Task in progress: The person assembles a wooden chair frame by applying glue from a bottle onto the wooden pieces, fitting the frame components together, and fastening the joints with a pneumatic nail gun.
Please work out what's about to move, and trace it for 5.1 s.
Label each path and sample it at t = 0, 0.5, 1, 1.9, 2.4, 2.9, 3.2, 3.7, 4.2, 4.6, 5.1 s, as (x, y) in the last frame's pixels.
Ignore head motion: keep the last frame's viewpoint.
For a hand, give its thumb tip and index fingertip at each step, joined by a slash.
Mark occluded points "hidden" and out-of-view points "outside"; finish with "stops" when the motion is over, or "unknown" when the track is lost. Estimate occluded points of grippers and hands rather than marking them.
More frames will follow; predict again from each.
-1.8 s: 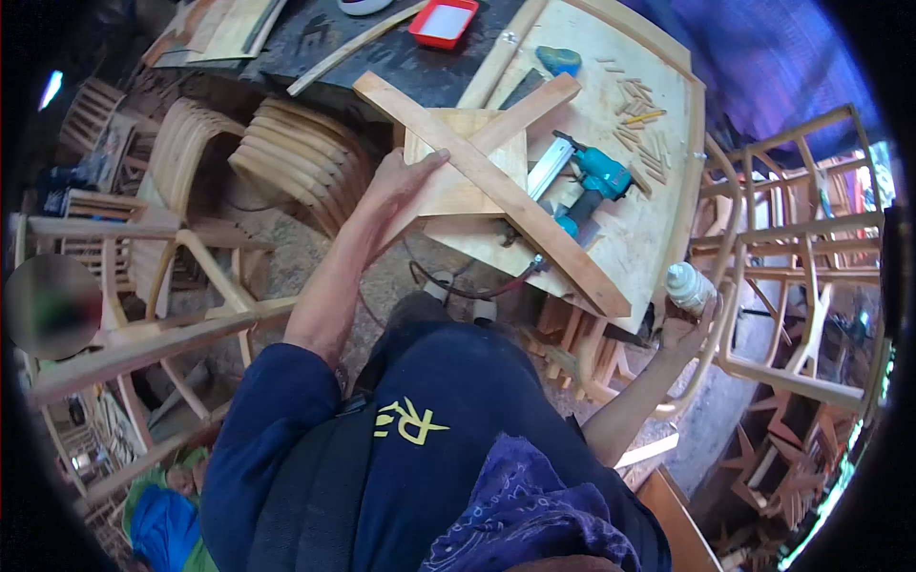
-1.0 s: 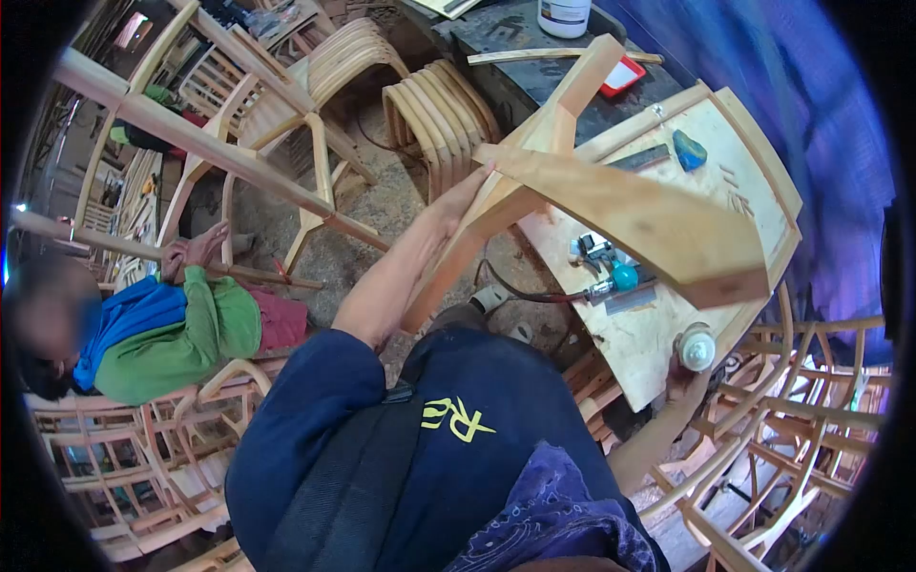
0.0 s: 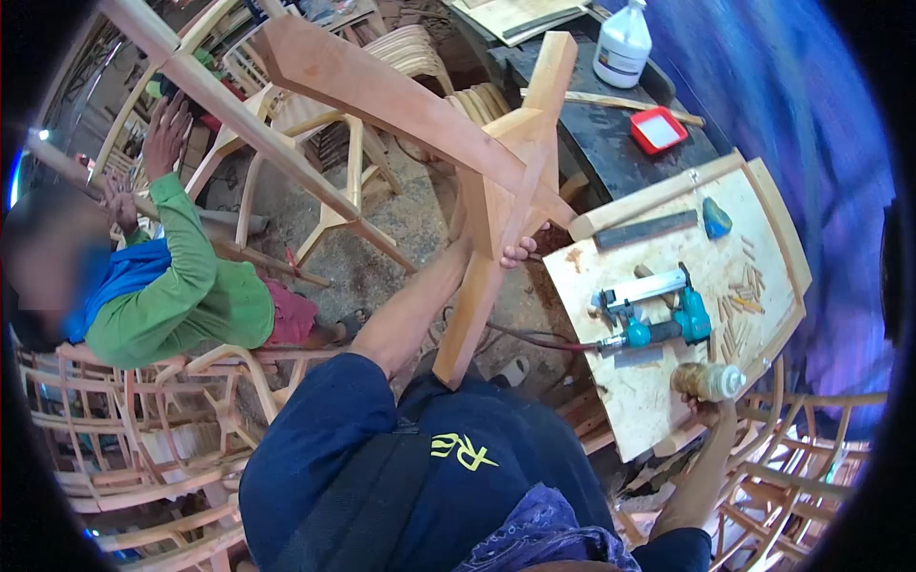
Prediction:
X-shaped wooden chair frame: (512, 179) (491, 166) (438, 190) (409, 294) (384, 322) (381, 308) (394, 297) (430, 293) (426, 288) (394, 319) (396, 323)
left hand: (496, 199)/(546, 228) (493, 195)/(516, 200) (461, 219)/(478, 222) (346, 280)/(391, 301) (333, 315)/(366, 323) (371, 346)/(384, 351) (393, 347)/(400, 339) (411, 337)/(413, 337) (395, 337)/(394, 339) stops
right hand: (715, 378)/(699, 386) (637, 405)/(627, 414) (480, 340)/(503, 313) (460, 397)/(468, 376) (473, 369)/(469, 343) (471, 281)/(459, 267) (441, 285)/(422, 256) (661, 420)/(661, 414) (693, 463)/(692, 455) (699, 447)/(697, 442) (667, 401)/(663, 392)

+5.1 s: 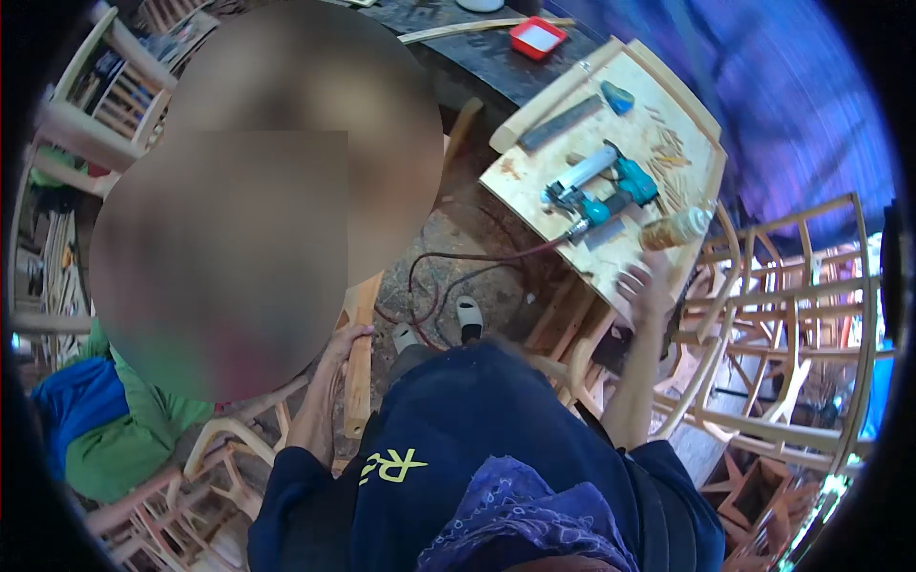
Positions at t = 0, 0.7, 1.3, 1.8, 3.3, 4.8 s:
X-shaped wooden chair frame: (361, 307) (358, 294) (344, 307) (358, 305) (375, 313) (381, 318)
plastic glue squeeze bottle: (676, 229) (681, 232) (682, 152) (445, 82) (464, 80) (455, 94)
left hand: (371, 327)/(367, 328) (372, 340)/(372, 336) (359, 360)/(362, 358) (367, 367)/(368, 364) (386, 377)/(386, 372) (392, 382)/(394, 376)
right hand: (651, 259)/(641, 255) (691, 234)/(679, 230) (712, 165)/(735, 129) (445, 99)/(468, 42) (462, 82)/(479, 41) (453, 96)/(471, 53)

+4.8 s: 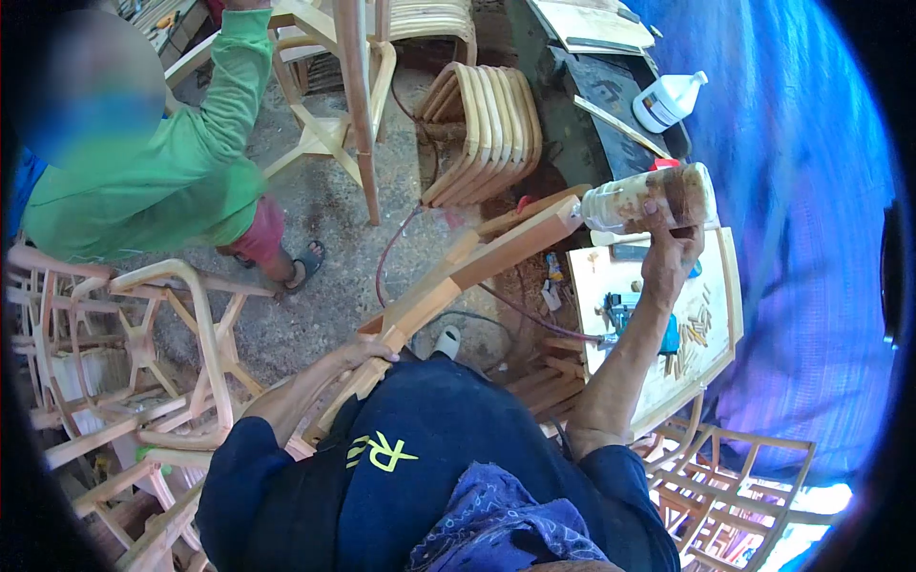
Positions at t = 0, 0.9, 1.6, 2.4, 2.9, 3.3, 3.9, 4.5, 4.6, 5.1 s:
X-shaped wooden chair frame: (422, 300) (423, 298) (428, 294) (424, 297) (420, 276) (429, 237) stops
plastic glue squeeze bottle: (647, 200) (643, 196) (641, 212) (638, 198) (632, 212) (580, 250) (517, 270) (518, 266) (518, 270) (510, 277)
left hand: (395, 358)/(394, 354) (397, 356)/(396, 353) (396, 351)/(395, 349) (398, 349)/(397, 347) (403, 318)/(400, 320) (436, 256)/(436, 263) (450, 258)/(453, 268) stops
right hand: (650, 202)/(674, 183) (644, 200)/(666, 183) (641, 214)/(665, 196) (640, 205)/(660, 184) (646, 216)/(663, 198) (596, 256)/(616, 231) (516, 281)/(537, 247) (512, 275)/(533, 244) (515, 280)/(535, 247) (508, 289)/(528, 252)

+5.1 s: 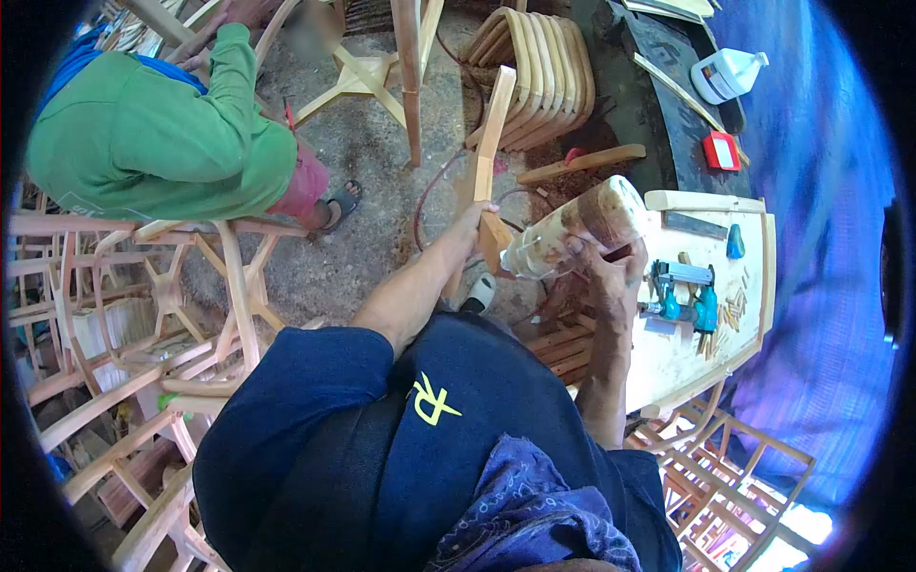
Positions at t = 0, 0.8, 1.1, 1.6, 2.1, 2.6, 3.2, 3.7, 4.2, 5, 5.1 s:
X-shaped wooden chair frame: (482, 180) (484, 182) (486, 182) (485, 179) (490, 173) (500, 151) (534, 182) (573, 106) (658, 71) (847, 236) (850, 268)
plastic glue squeeze bottle: (577, 230) (579, 234) (579, 232) (580, 247) (592, 248) (662, 339) (744, 325) (744, 296) stops
left hand: (496, 206)/(497, 214) (500, 209)/(498, 217) (500, 209)/(503, 217) (499, 206)/(498, 212) (494, 200)/(492, 209) (495, 184)/(489, 190) (547, 172)/(541, 176) (571, 162)/(562, 160) (648, 139)/(634, 123) (819, 216)/(828, 193) (819, 236)/(832, 217)
right hand: (575, 244)/(596, 206) (577, 244)/(605, 207) (574, 239)/(600, 207) (574, 262)/(597, 225) (578, 253)/(609, 225) (694, 349)/(697, 341) (753, 328)/(748, 315) (733, 290)/(726, 286) (727, 306)/(718, 300) (850, 317)/(872, 317) (837, 331)/(854, 326)

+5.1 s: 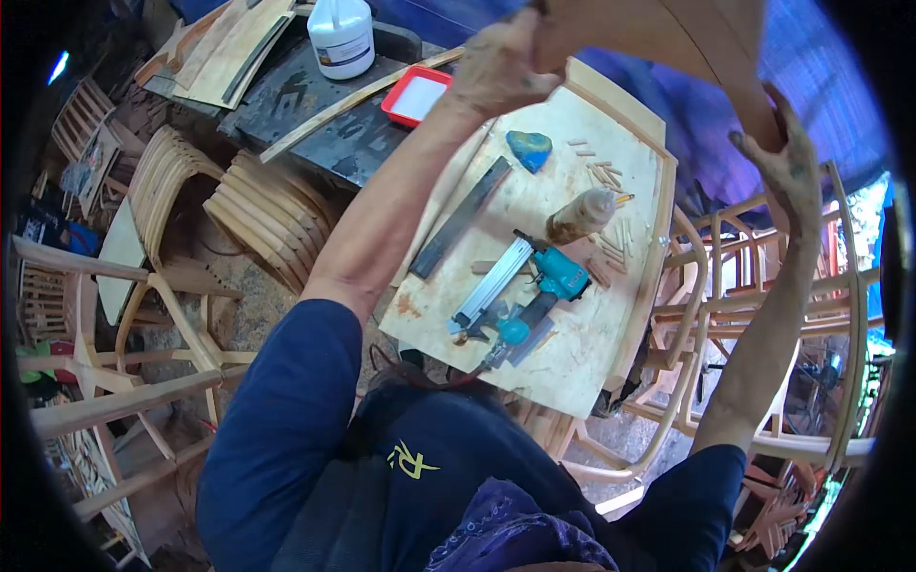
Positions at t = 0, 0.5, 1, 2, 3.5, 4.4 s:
X-shaped wooden chair frame: (666, 29) (708, 119) (660, 113) (649, 140) (660, 165) (649, 140)
left hand: (565, 64)/(550, 14) (615, 124)/(635, 96) (587, 129)/(601, 101) (573, 125)/(588, 93) (591, 138)/(577, 115) (469, 160)/(458, 149)
right hand: (738, 135)/(757, 84) (687, 209)/(706, 185) (660, 200)/(676, 185) (653, 197)/(671, 196) (669, 197)/(666, 195) (655, 276)/(655, 279)

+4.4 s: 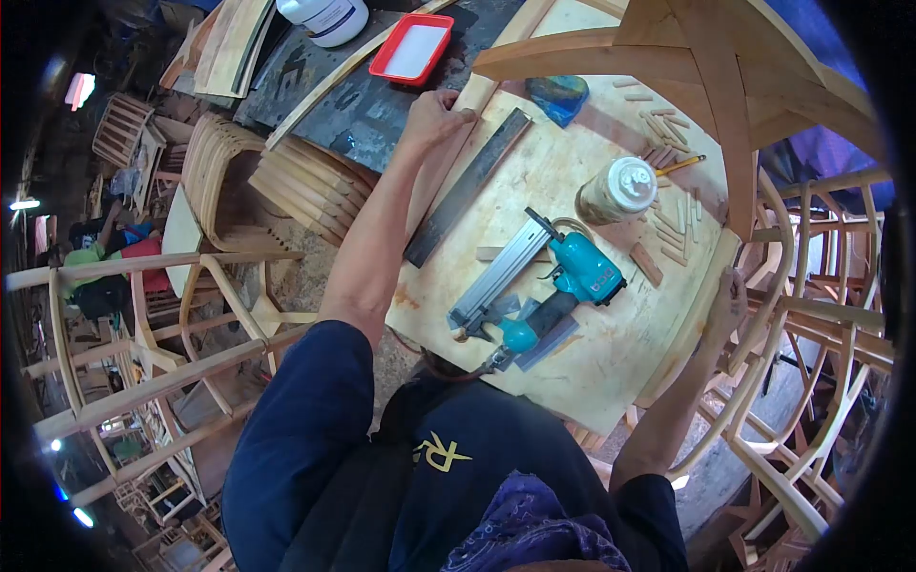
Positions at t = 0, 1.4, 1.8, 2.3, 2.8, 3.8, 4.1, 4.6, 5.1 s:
left hand: (473, 118)/(463, 105) (322, 154)/(329, 123) unknown
right hand: (725, 271)/(725, 272) (656, 438)/(680, 417) outside unknown

